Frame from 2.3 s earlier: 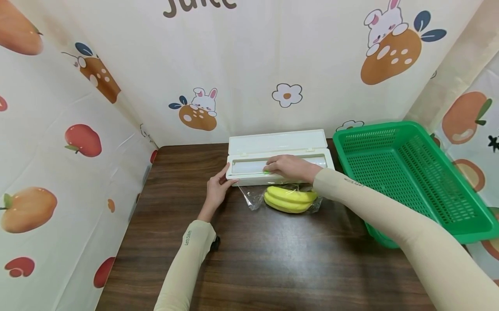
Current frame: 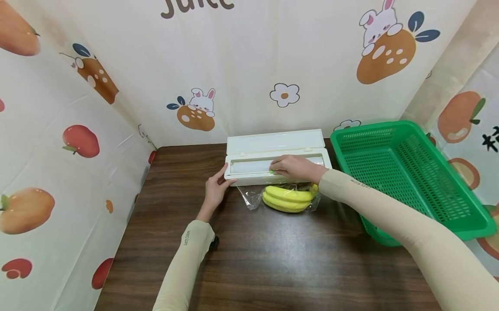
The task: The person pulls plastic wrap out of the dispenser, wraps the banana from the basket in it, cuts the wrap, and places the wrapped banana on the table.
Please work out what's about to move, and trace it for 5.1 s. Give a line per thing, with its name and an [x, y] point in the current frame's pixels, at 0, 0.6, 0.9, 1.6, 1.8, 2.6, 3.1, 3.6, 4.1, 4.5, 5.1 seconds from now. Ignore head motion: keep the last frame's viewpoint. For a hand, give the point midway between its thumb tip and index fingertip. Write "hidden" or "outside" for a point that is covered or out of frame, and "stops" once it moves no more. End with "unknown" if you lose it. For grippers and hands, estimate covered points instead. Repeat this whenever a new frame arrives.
small green cutter slider: [272, 172] [273, 172] [273, 171] [274, 171] [275, 171] [277, 170] [281, 169] [284, 169] [289, 169] [292, 168] [297, 168]
right hand: [272, 173] [272, 172] [272, 173] [273, 173] [274, 174] [278, 173] [281, 173] [284, 173] [289, 173] [291, 173] [297, 173]

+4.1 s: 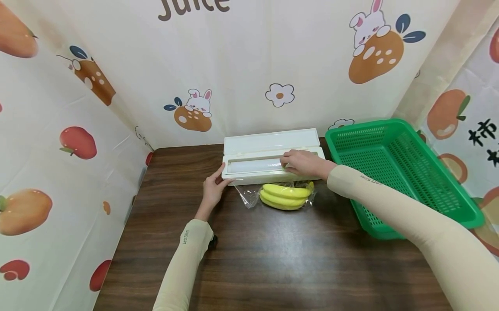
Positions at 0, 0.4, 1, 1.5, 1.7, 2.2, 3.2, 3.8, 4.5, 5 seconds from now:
small green cutter slider: [285, 168] [288, 167] [293, 166] [295, 166] [297, 166] [299, 165] [301, 164] [307, 164] [313, 163] [315, 164]
right hand: [285, 171] [287, 171] [293, 171] [297, 170] [298, 170] [300, 170] [302, 169] [308, 168] [315, 169] [317, 169]

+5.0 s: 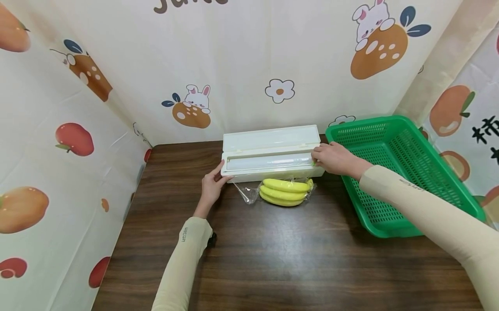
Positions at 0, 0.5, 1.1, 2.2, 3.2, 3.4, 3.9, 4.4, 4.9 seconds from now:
clear plastic wrap sheet: [273, 189] [273, 189] [273, 189] [277, 187] [288, 188] [289, 189] [280, 189] [278, 191] [281, 196]
left hand: [227, 167] [227, 167] [228, 167] [242, 176] [281, 197] [283, 196] [274, 187] [268, 185] [272, 189]
right hand: [318, 166] [324, 164] [326, 165] [314, 170] [309, 188] [310, 190] [294, 190] [303, 196] [304, 205]

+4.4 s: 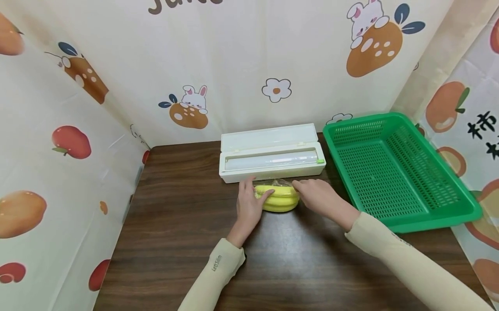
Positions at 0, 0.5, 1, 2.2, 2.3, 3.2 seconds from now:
yellow banana bunch: [278, 198] [281, 199] [283, 200] [280, 201] [281, 201] [278, 218]
clear plastic wrap sheet: [277, 190] [279, 195] [280, 195] [281, 196] [280, 197] [276, 212]
left hand: [266, 184] [270, 188] [272, 191] [279, 189] [279, 190] [292, 208]
right hand: [301, 194] [302, 203] [299, 213] [286, 193] [286, 193] [293, 211]

